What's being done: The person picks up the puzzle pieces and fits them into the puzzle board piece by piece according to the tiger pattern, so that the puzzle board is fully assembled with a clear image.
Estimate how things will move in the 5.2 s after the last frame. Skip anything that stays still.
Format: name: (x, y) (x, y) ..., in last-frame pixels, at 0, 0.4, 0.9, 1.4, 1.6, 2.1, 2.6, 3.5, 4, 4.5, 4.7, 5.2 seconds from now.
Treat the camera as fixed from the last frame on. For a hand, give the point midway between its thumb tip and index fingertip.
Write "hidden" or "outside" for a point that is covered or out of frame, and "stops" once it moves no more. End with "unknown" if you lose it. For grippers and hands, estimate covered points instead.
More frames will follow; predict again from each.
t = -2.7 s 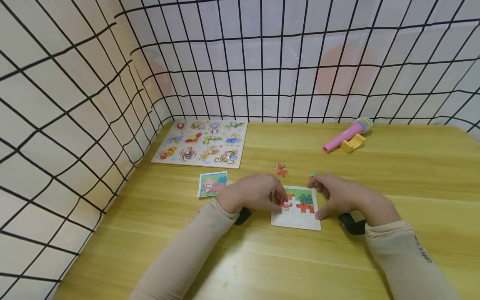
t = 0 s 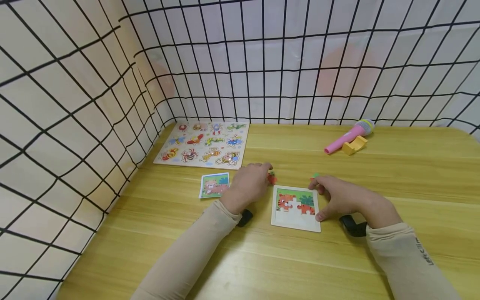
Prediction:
orange tiger face puzzle piece: (272, 178) (277, 177) (289, 199) (294, 204) (295, 205) (296, 207) (297, 207) (295, 200) stops
left hand: (272, 174) (279, 173) (291, 196) (297, 204) (296, 206) (297, 206) (297, 207) (284, 199) stops
right hand: (313, 204) (314, 204) (314, 204) (314, 205) (314, 204) (314, 204) (314, 204) (328, 187) (327, 181) (330, 183) (332, 184) (327, 180)

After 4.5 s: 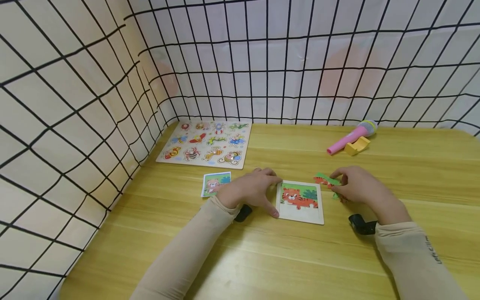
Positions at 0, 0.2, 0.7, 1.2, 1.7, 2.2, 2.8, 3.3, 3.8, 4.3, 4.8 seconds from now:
orange and green tiger belly puzzle piece: (335, 182) (336, 182) (332, 180) (329, 181) (320, 186) (311, 201) (299, 213) stops
right hand: (333, 183) (335, 184) (330, 181) (327, 180) (321, 185) (315, 201) (302, 213) (303, 211) (303, 210) (302, 210) (313, 200)

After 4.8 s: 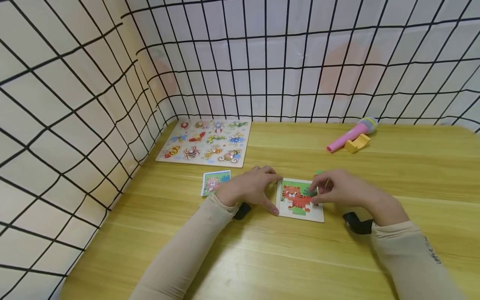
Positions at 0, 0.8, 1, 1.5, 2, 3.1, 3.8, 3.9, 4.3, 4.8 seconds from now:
green corner puzzle piece with tiger paw: (342, 197) (342, 197) (342, 196) (342, 194) (335, 186) (306, 200) (292, 203) (291, 203) (288, 206) (287, 206)
right hand: (313, 198) (341, 198) (339, 197) (343, 195) (330, 189) (304, 199) (294, 201) (292, 201) (290, 203) (290, 204)

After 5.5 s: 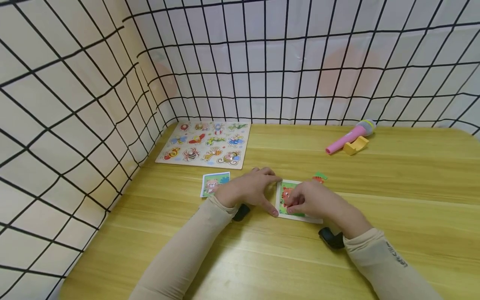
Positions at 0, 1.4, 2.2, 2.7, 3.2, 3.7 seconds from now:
green and orange striped corner puzzle piece: (319, 178) (321, 179) (325, 187) (314, 206) (310, 209) (308, 209)
right hand: (289, 208) (322, 180) (324, 185) (316, 199) (311, 207) (311, 209)

